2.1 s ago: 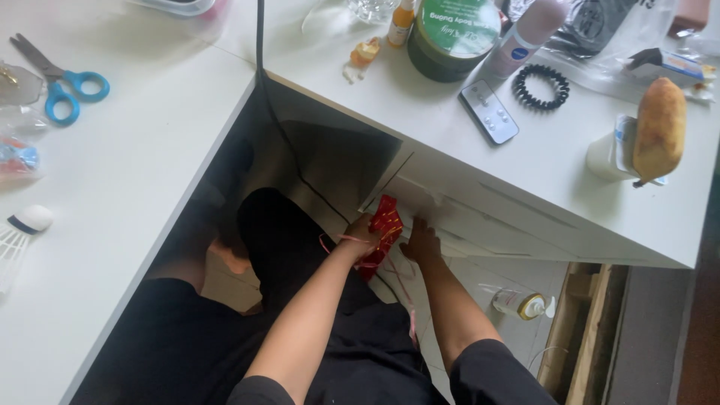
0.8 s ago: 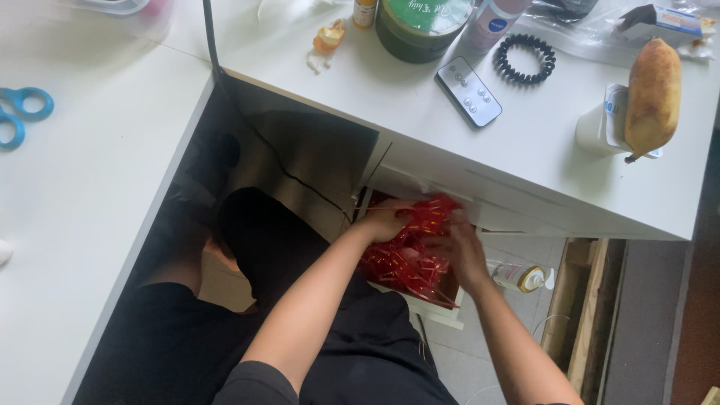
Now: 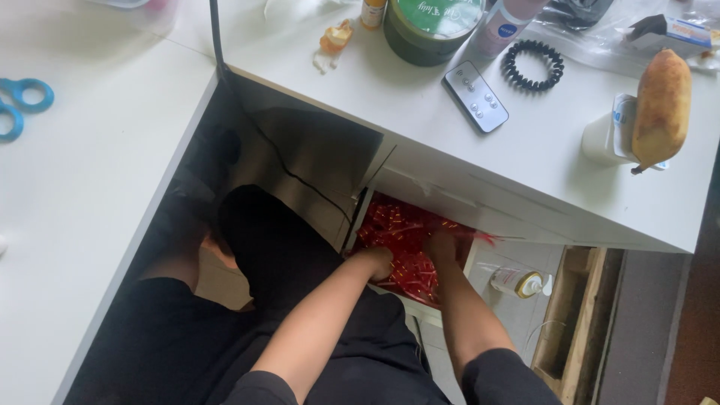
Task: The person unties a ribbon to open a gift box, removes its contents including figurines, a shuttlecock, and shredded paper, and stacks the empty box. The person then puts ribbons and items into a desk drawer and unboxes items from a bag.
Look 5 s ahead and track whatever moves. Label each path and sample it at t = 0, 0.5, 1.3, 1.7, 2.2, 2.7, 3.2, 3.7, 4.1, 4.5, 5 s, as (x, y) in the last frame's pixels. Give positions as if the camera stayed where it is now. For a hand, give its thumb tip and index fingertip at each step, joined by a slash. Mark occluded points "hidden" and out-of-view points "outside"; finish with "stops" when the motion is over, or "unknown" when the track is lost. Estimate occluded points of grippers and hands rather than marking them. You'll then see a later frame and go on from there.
white bottom drawer: (411, 261) (411, 261) (412, 263) (387, 268) hidden hidden hidden hidden hidden hidden hidden
left hand: (387, 268)/(387, 266) (376, 268)/(397, 247) (381, 273)/(384, 270) (387, 278)/(390, 265) (318, 354)/(320, 330) outside outside outside outside outside unknown
right hand: (426, 231)/(428, 220) (427, 238)/(427, 225) (401, 330)/(399, 318) (401, 275)/(405, 274) (376, 270)/(388, 268) outside outside outside outside outside unknown

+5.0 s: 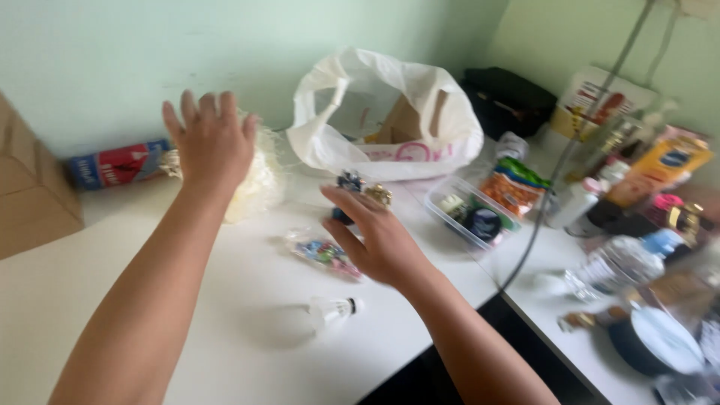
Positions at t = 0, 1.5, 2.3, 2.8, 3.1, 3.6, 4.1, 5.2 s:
gold robot figurine: (378, 197) (378, 197) (378, 197) (378, 197) (376, 207) (411, 210) outside outside
left hand: (256, 115)/(232, 97) outside outside (387, 225)/(381, 213) (371, 225)/(364, 210) (410, 228)/(405, 209) outside/(573, 403) outside
right hand: (329, 226)/(327, 191) outside outside (413, 252)/(418, 241) (377, 221)/(393, 199) (420, 218)/(430, 205) outside/(592, 399) outside

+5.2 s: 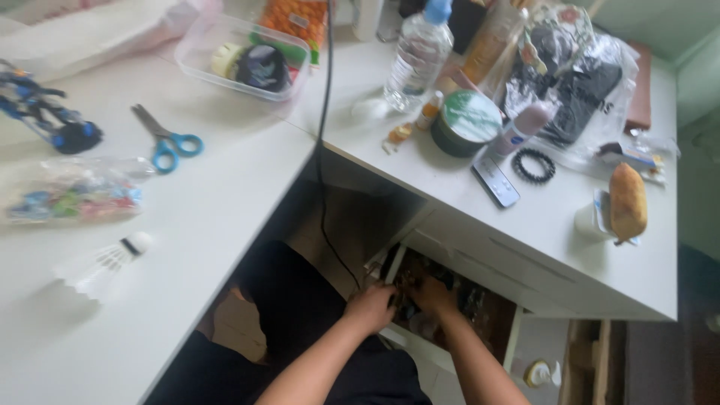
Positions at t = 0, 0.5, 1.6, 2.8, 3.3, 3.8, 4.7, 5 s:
gold robot figurine: (405, 288) hidden hidden (427, 265) stops
blue robot figurine: (47, 113) (47, 113) (94, 69) (431, 276) (448, 270) stops
white shuttlecock: (103, 268) (103, 268) (103, 268) (103, 268) (103, 268) (102, 273) (472, 285) (459, 281)
left hand: (392, 307)/(396, 289) (112, 154)/(93, 136) (60, 126)/(12, 40) (404, 302)/(411, 288) (322, 279)/(322, 252) (91, 288)/(48, 276) (460, 285)/(466, 269) (440, 302)/(444, 286)
right hand: (407, 290)/(418, 285) (220, 173)/(235, 157) (116, 94)/(117, 64) (426, 281)/(434, 283) (388, 283)/(397, 282) (138, 295)/(100, 249) (481, 306)/(489, 295) (460, 303)/(467, 293)

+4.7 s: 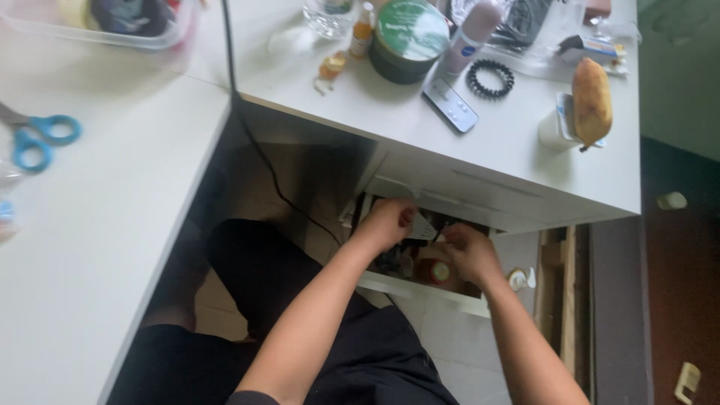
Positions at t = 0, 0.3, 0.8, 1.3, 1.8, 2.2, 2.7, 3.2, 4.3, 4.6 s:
white middle drawer: (425, 256) (425, 256) (425, 256) (421, 240) (406, 220) (404, 216) (408, 228) hidden hidden hidden
white top drawer: (489, 189) (489, 189) (489, 189) (489, 189) (489, 189) (489, 189) (476, 195) (472, 251) hidden hidden
small clear plastic bag: outside outside outside outside outside outside outside outside outside (9, 226)
bunch of small colourful wrapped items: outside outside outside outside outside outside outside outside outside (4, 231)
left hand: (410, 229)/(413, 212) (399, 249)/(400, 233) (384, 279)/(398, 265) (386, 268)/(398, 267) (370, 236)/(373, 230) (364, 221)/(377, 199) (380, 201)/(383, 180) (370, 273)/(375, 254) (105, 379)/(106, 380) outside
right hand: (435, 244)/(441, 232) (420, 246)/(426, 234) (422, 247)/(423, 241) (444, 243)/(438, 217) (445, 208)/(444, 186) (442, 209)/(451, 181) (441, 211)/(451, 181) (430, 286)/(428, 267) (123, 315)/(114, 290) outside

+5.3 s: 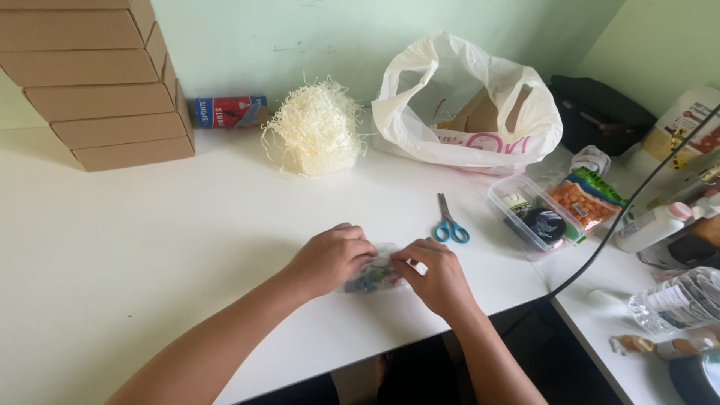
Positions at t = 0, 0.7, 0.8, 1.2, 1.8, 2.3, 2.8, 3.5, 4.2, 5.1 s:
small clear plastic bag: (377, 272) (370, 275) (370, 275) (372, 260) (370, 276) (374, 279) (386, 270) (374, 252) (370, 272) (368, 284)
bunch of small colourful wrapped items: (374, 278) (367, 280) (368, 278) (364, 272) (365, 278) (366, 275) (363, 279) (368, 264) (382, 259) (378, 260)
left hand: (369, 260)/(370, 256) (359, 266)/(361, 260) (355, 258)/(356, 254) (341, 241)/(336, 235) (346, 273)/(343, 278) (346, 297)/(323, 296) (350, 313)/(341, 269) (355, 263)/(355, 255) (338, 273)/(344, 284) (351, 280)/(354, 264)
right hand: (396, 265)/(396, 256) (387, 262)/(389, 248) (398, 255)/(400, 246) (423, 245)/(430, 236) (381, 276)/(372, 244) (383, 309)/(394, 242) (361, 301)/(372, 254) (355, 274)/(355, 249) (385, 248)/(378, 240) (368, 272)/(366, 258)

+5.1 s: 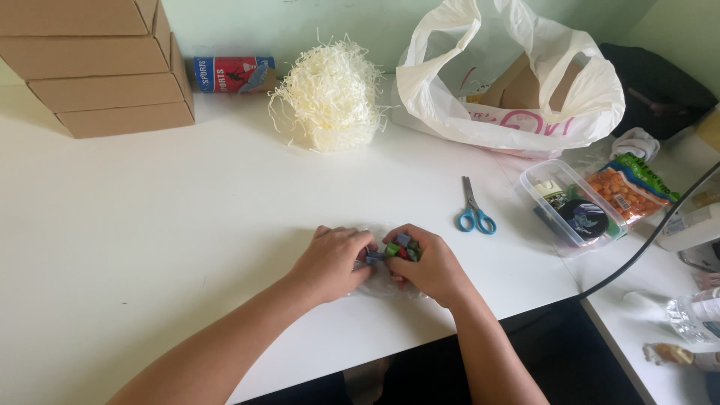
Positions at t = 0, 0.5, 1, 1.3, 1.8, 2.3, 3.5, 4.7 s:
small clear plastic bag: (382, 270) (380, 264) (389, 242) (390, 237) (392, 249) outside outside outside
bunch of small colourful wrapped items: (396, 249) (406, 239) (385, 252) (384, 247) (451, 243) outside outside hidden
left hand: (367, 270)/(371, 253) (370, 268)/(367, 249) (365, 264)/(364, 247) (369, 266)/(369, 243) (379, 259)/(374, 253) outside outside outside
right hand: (386, 264)/(385, 247) (390, 245)/(393, 236) (371, 264)/(374, 252) (376, 253)/(375, 249) (437, 244)/(433, 245) outside outside outside

